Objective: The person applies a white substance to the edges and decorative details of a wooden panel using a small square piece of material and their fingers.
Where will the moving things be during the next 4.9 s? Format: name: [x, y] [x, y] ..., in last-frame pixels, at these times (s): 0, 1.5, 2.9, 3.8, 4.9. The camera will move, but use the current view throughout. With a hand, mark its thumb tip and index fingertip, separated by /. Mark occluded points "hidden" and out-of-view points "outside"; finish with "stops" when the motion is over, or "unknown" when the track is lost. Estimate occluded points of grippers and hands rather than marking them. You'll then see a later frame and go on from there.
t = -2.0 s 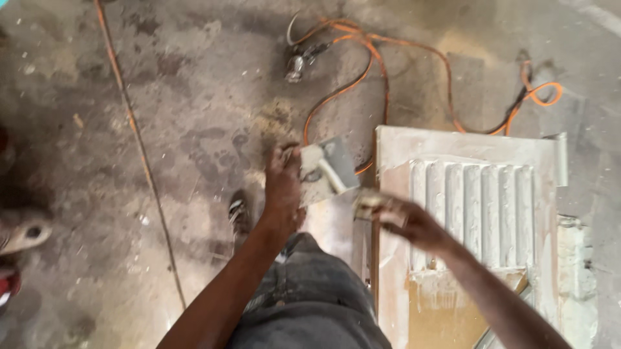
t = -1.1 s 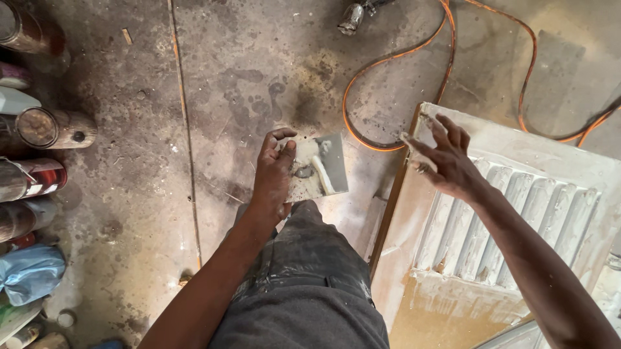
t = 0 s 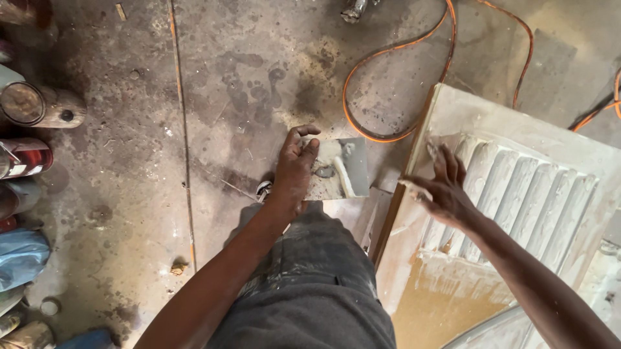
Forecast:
wide metal scraper with putty: [335, 170] [313, 212] [316, 209] [306, 254] [295, 259]
small clear square spreader: [419, 169] [405, 218] [450, 100] [415, 204] [412, 203]
left hand: [319, 138]/[321, 130] [297, 183]/[300, 174] [305, 176]/[308, 170] [304, 219]/[307, 212] [285, 225]/[289, 214]
right hand: [410, 192]/[404, 178] [396, 250]/[385, 231] [464, 141]/[435, 104] [431, 242]/[399, 206] [428, 229]/[408, 218]

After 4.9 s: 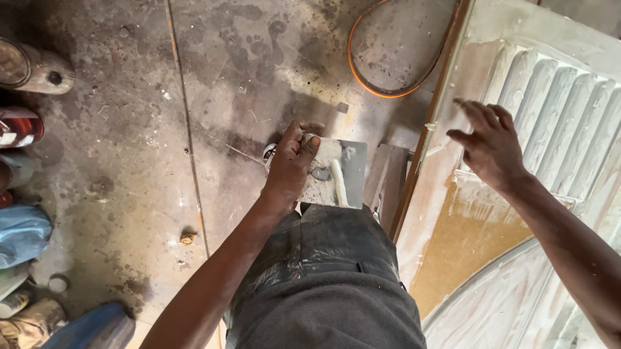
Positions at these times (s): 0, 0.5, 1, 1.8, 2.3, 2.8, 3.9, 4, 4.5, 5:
wide metal scraper with putty: [332, 174] [336, 179] [353, 181] [347, 183] [337, 190] [332, 189] [323, 189] [330, 191] [336, 194] [333, 198]
small clear square spreader: [447, 118] [442, 121] [437, 152] [437, 155] [438, 157] [432, 157] [424, 188] [430, 168] [431, 165] [410, 223]
left hand: [321, 136]/[323, 126] [326, 143]/[328, 136] [352, 143]/[357, 132] [348, 140]/[354, 132] [340, 152]/[345, 143] [331, 152]/[337, 141] [324, 154]/[331, 144] [331, 156]/[339, 146] [336, 159]/[342, 147] [336, 163]/[344, 152]
right hand: [465, 146]/[444, 135] [464, 154]/[423, 132] [447, 191]/[410, 157] [447, 194]/[423, 154] [453, 191]/[420, 160] [437, 193]/[412, 164] [409, 218]/[406, 195] [411, 204]/[413, 177] [413, 196]/[415, 174] [389, 245]/[397, 209]

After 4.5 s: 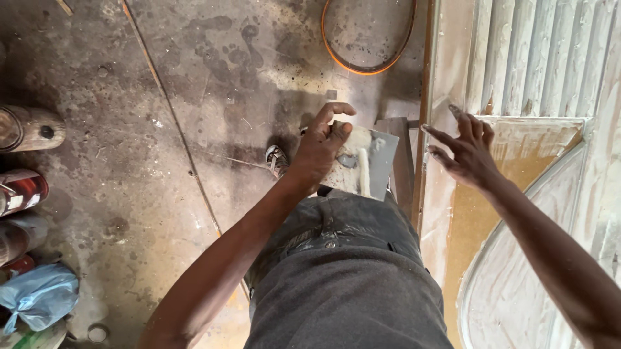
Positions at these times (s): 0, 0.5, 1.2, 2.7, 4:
wide metal scraper with putty: [360, 162] [359, 166] [372, 147] [325, 77] [416, 240]
small clear square spreader: [441, 117] [435, 176] [417, 143] hidden [406, 285]
left hand: [352, 128]/[355, 115] [354, 130]/[359, 118] [361, 109]/[368, 91] [320, 33]/[325, 13] [429, 207]/[437, 191]
right hand: [430, 152]/[426, 130] [420, 202]/[419, 166] [404, 183]/[422, 131] [417, 47]/[439, 8] [413, 278]/[409, 279]

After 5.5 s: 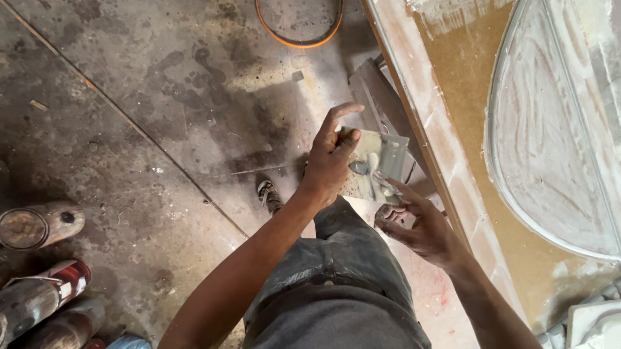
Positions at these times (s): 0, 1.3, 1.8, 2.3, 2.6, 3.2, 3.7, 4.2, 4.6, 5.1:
wide metal scraper with putty: [371, 167] [350, 178] [348, 190] [363, 190] [383, 179] [379, 210] [380, 210] [390, 213] [398, 216] [393, 226]
small clear square spreader: [389, 215] [416, 64] [417, 63] [419, 67] [399, 53] [435, 130] [428, 105] [417, 92] [443, 157] [445, 137]
left hand: [361, 133]/[361, 107] [323, 171]/[307, 161] [321, 184]/[306, 175] [336, 180]/[318, 170] [355, 165]/[338, 153] [355, 192]/[340, 177] [357, 194]/[341, 179] [366, 196]/[352, 180] [377, 198]/[363, 181] [371, 210]/[359, 194]
right hand: [380, 226]/[385, 180] [429, 76]/[406, 74] [434, 84]/[416, 80] [433, 96]/[418, 87] [401, 72]/[390, 70] [446, 158]/[423, 144] [455, 129]/[430, 116] [417, 115]/[406, 110] [450, 189]/[434, 173] [468, 164]/[448, 151]

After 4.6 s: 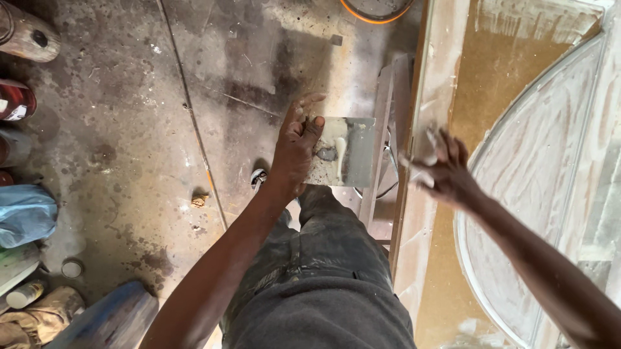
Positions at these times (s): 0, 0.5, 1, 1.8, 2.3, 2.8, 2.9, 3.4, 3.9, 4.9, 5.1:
wide metal scraper with putty: [340, 152] [330, 164] [325, 167] [338, 171] [326, 174] [326, 176] [330, 179] [323, 182] [333, 187] [337, 199] [345, 211]
small clear square spreader: [421, 150] [433, 134] [422, 162] [419, 141] [430, 149] [445, 140] [428, 122] [415, 177] [428, 159] [424, 183] [373, 184]
left hand: [328, 116]/[324, 96] [316, 131]/[314, 113] [314, 135]/[313, 118] [327, 139]/[327, 118] [313, 143]/[315, 127] [315, 146]/[316, 130] [320, 148]/[321, 132] [311, 151]/[310, 133] [324, 154]/[324, 137] [329, 166]/[334, 146] [345, 175]/[352, 152]
right hand: [409, 185]/[403, 163] [440, 171]/[428, 150] [411, 189]/[403, 174] [413, 169]/[399, 156] [446, 143]/[435, 147] [465, 143]/[435, 156] [436, 134]/[419, 130] [408, 201]/[401, 191] [430, 192]/[420, 174] [417, 216]/[409, 193] [373, 230]/[364, 191]

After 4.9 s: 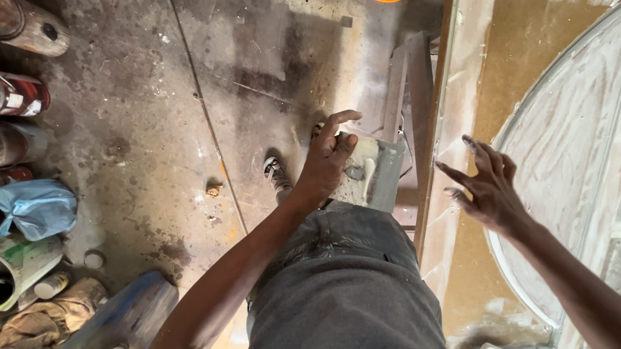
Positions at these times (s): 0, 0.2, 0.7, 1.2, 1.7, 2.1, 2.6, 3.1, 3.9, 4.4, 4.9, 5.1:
wide metal scraper with putty: [367, 173] [376, 184] [357, 164] [325, 190] [336, 196] [353, 200] [365, 208] [371, 206] [372, 206] [379, 209] stops
small clear square spreader: [453, 155] [404, 155] [384, 216] [445, 127] [445, 118] [441, 186] [453, 161] [451, 156] [444, 168] [458, 151] [445, 184] [445, 186]
left hand: [357, 138]/[362, 118] [376, 147]/[382, 122] [331, 134]/[328, 110] [307, 162]/[299, 139] [319, 169]/[309, 148] [343, 171]/[336, 149] [353, 179]/[347, 157] [360, 178]/[356, 156] [361, 178]/[359, 156] [372, 176]/[370, 154] stops
right hand: [446, 190]/[437, 167] [406, 202]/[393, 164] [405, 234]/[381, 202] [440, 159]/[431, 132] [440, 136]/[427, 124] [435, 213]/[424, 193] [447, 193]/[439, 170] [456, 178]/[437, 166] [439, 198]/[425, 179] [448, 177]/[440, 159] [431, 209]/[429, 194] [435, 211]/[434, 187]

